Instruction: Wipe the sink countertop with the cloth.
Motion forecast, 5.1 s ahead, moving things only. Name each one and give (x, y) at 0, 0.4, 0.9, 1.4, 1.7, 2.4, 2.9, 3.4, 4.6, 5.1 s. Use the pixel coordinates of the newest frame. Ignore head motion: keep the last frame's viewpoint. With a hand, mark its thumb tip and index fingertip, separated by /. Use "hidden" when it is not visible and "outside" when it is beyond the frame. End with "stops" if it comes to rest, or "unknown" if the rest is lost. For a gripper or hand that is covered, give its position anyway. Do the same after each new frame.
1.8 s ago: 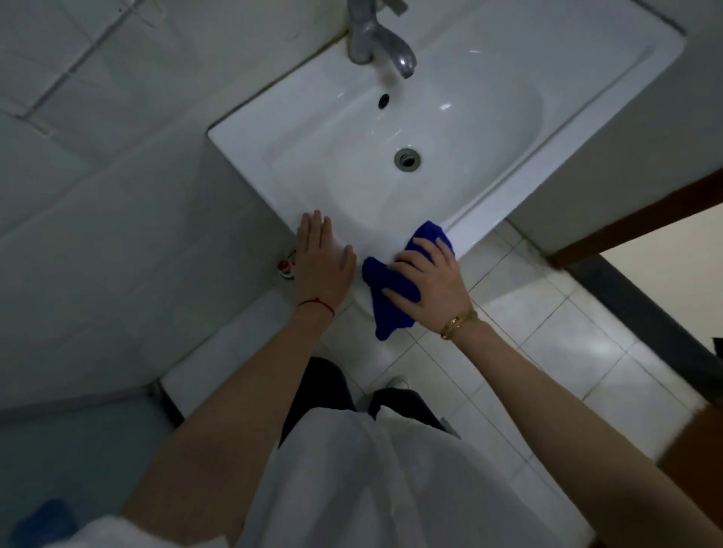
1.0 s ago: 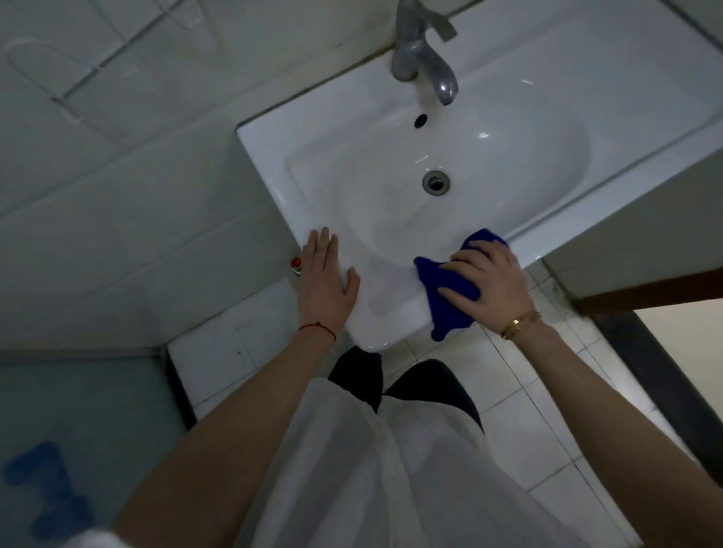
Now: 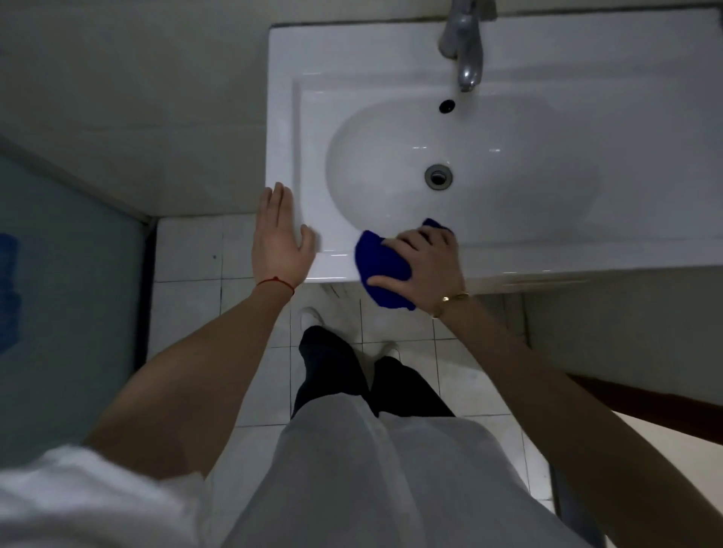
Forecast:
dark blue cloth: (395, 266) (453, 265) (391, 266) (349, 264) (487, 260) (352, 237) (326, 159) (329, 129) (349, 74) (353, 75)
left hand: (301, 224)/(280, 190) (301, 221)/(281, 188) (300, 221)/(280, 187) (299, 217)/(281, 186) (299, 219)/(281, 187) (290, 199)/(273, 173) (284, 142)/(271, 117) (287, 135)/(276, 108) (297, 123)/(269, 88) (298, 123)/(268, 88)
right hand: (371, 279)/(390, 247) (432, 281)/(444, 243) (377, 279)/(385, 244) (333, 283)/(341, 244) (466, 276)/(480, 240) (336, 225)/(346, 208) (311, 149)/(317, 117) (313, 121)/(331, 94) (314, 71)/(321, 38) (320, 78)/(327, 40)

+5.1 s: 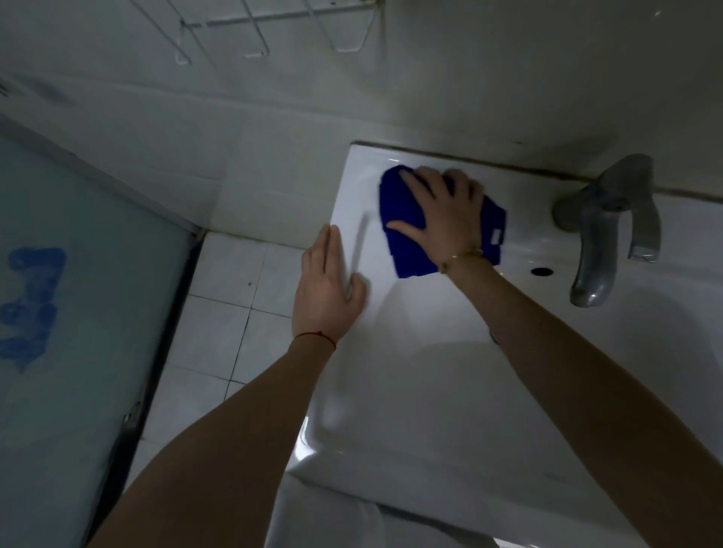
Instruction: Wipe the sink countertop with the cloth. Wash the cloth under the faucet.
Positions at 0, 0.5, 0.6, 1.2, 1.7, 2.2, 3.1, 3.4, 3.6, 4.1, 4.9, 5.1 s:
dark blue cloth: (434, 223) (461, 224) (423, 220) (418, 220) (444, 220) (476, 222) (482, 318) (535, 382) (567, 386) (583, 372) (550, 352) (542, 340)
metal faucet lever: (644, 218) (644, 218) (644, 218) (644, 218) (644, 218) (644, 218) (644, 218) (644, 218) (644, 218) (634, 219) (635, 202) (635, 202)
left hand: (353, 271)/(330, 228) (354, 274)/(331, 231) (354, 272)/(330, 229) (353, 271)/(330, 227) (354, 271)/(330, 228) (354, 272)/(329, 229) (354, 276)/(330, 230) (384, 286)/(368, 249) (492, 294)/(490, 265) (640, 263)/(619, 275) (561, 271)/(553, 286) (545, 300)/(541, 319)
right hand: (393, 219)/(413, 175) (416, 221)/(440, 176) (386, 217)/(404, 172) (379, 216)/(396, 171) (399, 217)/(423, 168) (430, 223)/(458, 174) (473, 305)/(497, 283) (534, 358)/(560, 344) (564, 362)/(591, 344) (584, 354)/(595, 329) (543, 329)/(554, 315) (535, 320)/(545, 319)

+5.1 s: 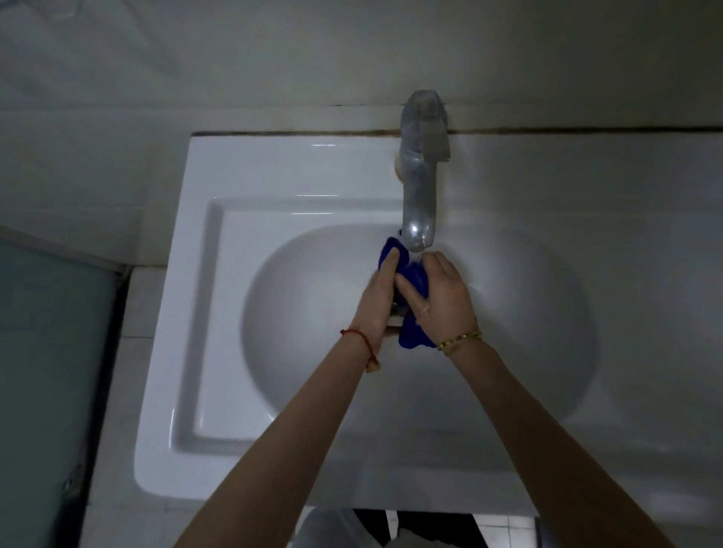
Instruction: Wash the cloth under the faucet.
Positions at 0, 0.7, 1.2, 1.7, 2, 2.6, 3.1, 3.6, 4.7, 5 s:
dark blue cloth: (410, 294) (410, 295) (392, 275) (413, 293) (405, 277) (400, 285) (394, 275) (404, 290) (424, 289) (397, 276)
left hand: (398, 252)/(412, 274) (414, 273)/(412, 253) (388, 255)/(390, 279) (400, 264)/(404, 255) (421, 261)/(413, 261) (380, 252)/(393, 275) (405, 253)/(408, 266) (392, 263)/(398, 273) (412, 252)/(420, 266) (416, 255)/(413, 265)
right hand: (397, 275)/(412, 273) (423, 251)/(400, 267) (410, 262)/(404, 288) (419, 267)/(406, 284) (425, 250)/(404, 268) (416, 268)/(412, 283) (422, 254)/(406, 281) (420, 267)/(414, 292) (448, 257)/(424, 281) (422, 251)/(402, 275)

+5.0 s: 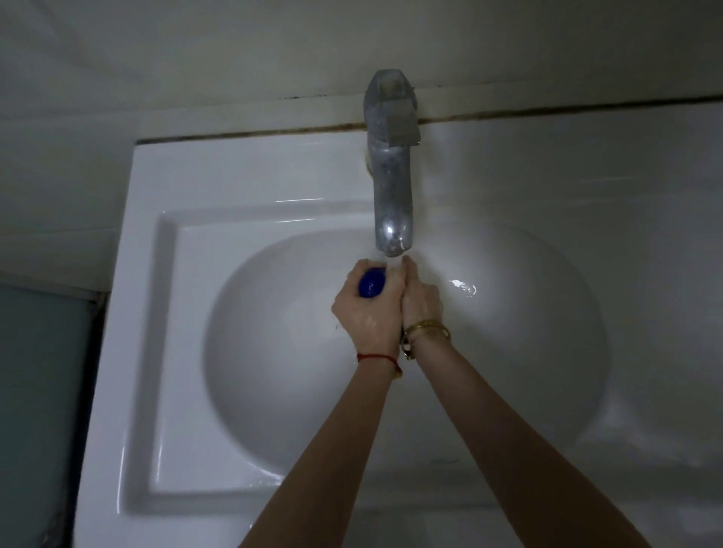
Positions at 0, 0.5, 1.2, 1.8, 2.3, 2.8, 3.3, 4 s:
dark blue cloth: (378, 285) (388, 304) (404, 306) (398, 299) (395, 306) (390, 292) (387, 298) (394, 304)
metal faucet lever: (399, 115) (399, 115) (400, 113) (401, 130) (401, 136) stops
left hand: (397, 259)/(395, 271) (375, 270)/(378, 284) (389, 266)/(381, 270) (371, 264)/(363, 257) (373, 263)/(374, 263) (379, 263)/(385, 286) (371, 278)/(378, 299) (386, 266)/(383, 262)
right hand: (405, 254)/(385, 282) (407, 274)/(398, 307) (419, 171)/(422, 125) (423, 214)/(414, 163) (430, 269)/(411, 289) (401, 258)/(386, 302) (405, 283)/(406, 315) (390, 270)/(377, 285)

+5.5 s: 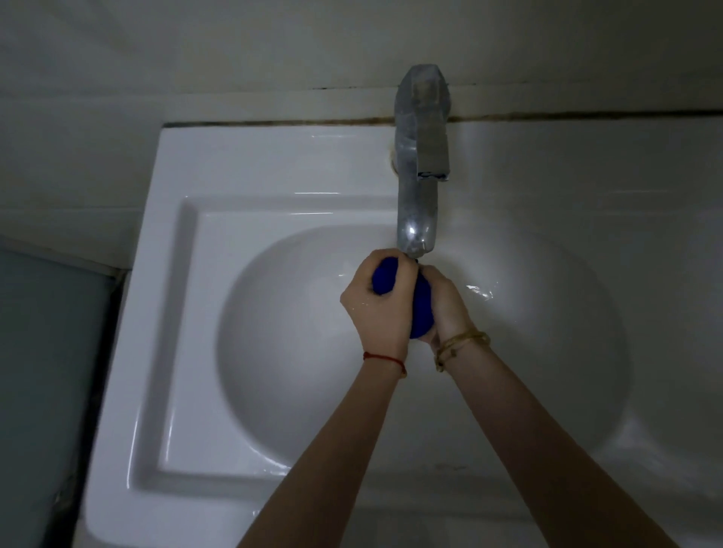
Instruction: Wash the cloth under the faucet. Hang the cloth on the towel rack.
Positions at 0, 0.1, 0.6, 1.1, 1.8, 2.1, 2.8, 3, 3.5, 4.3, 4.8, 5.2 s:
dark blue cloth: (409, 294) (403, 292) (390, 281) (391, 292) (402, 305) (412, 308) (414, 436) (354, 516) outside outside outside hidden
left hand: (405, 261)/(410, 257) (409, 261)/(412, 268) (385, 261)/(390, 287) (376, 274)/(374, 299) (381, 280)/(396, 294) (412, 282)/(401, 280) (385, 403)/(383, 380) (303, 488)/(308, 446) outside unknown
right hand: (408, 270)/(392, 279) (415, 262)/(395, 279) (413, 270)/(407, 303) (409, 277)/(412, 309) (425, 279)/(423, 305) (431, 272)/(421, 288) (440, 415)/(455, 407) (380, 497)/(404, 474) outside unknown

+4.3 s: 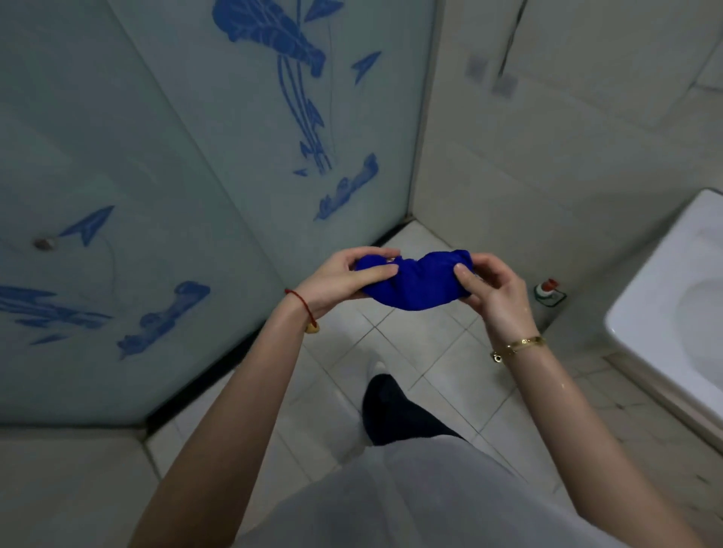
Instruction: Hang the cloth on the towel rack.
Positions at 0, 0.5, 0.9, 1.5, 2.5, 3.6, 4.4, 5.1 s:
dark blue cloth: (415, 280) (394, 172) (407, 106) (406, 68) (426, 65) (441, 92) (449, 93) (443, 87)
left hand: (395, 268)/(399, 256) (377, 159)/(375, 162) (390, 91)/(386, 83) (398, 33)/(395, 31) (425, 23)/(418, 17) (412, 89)/(416, 85) (410, 51)/(411, 51) (419, 3)/(421, 10)
right hand: (455, 269)/(455, 264) (431, 163)/(433, 160) (445, 111)/(446, 113) (451, 72)/(452, 81) (487, 58)/(492, 49) (549, 11)/(535, 7) (590, 25)/(572, 15) (572, 46)/(572, 38)

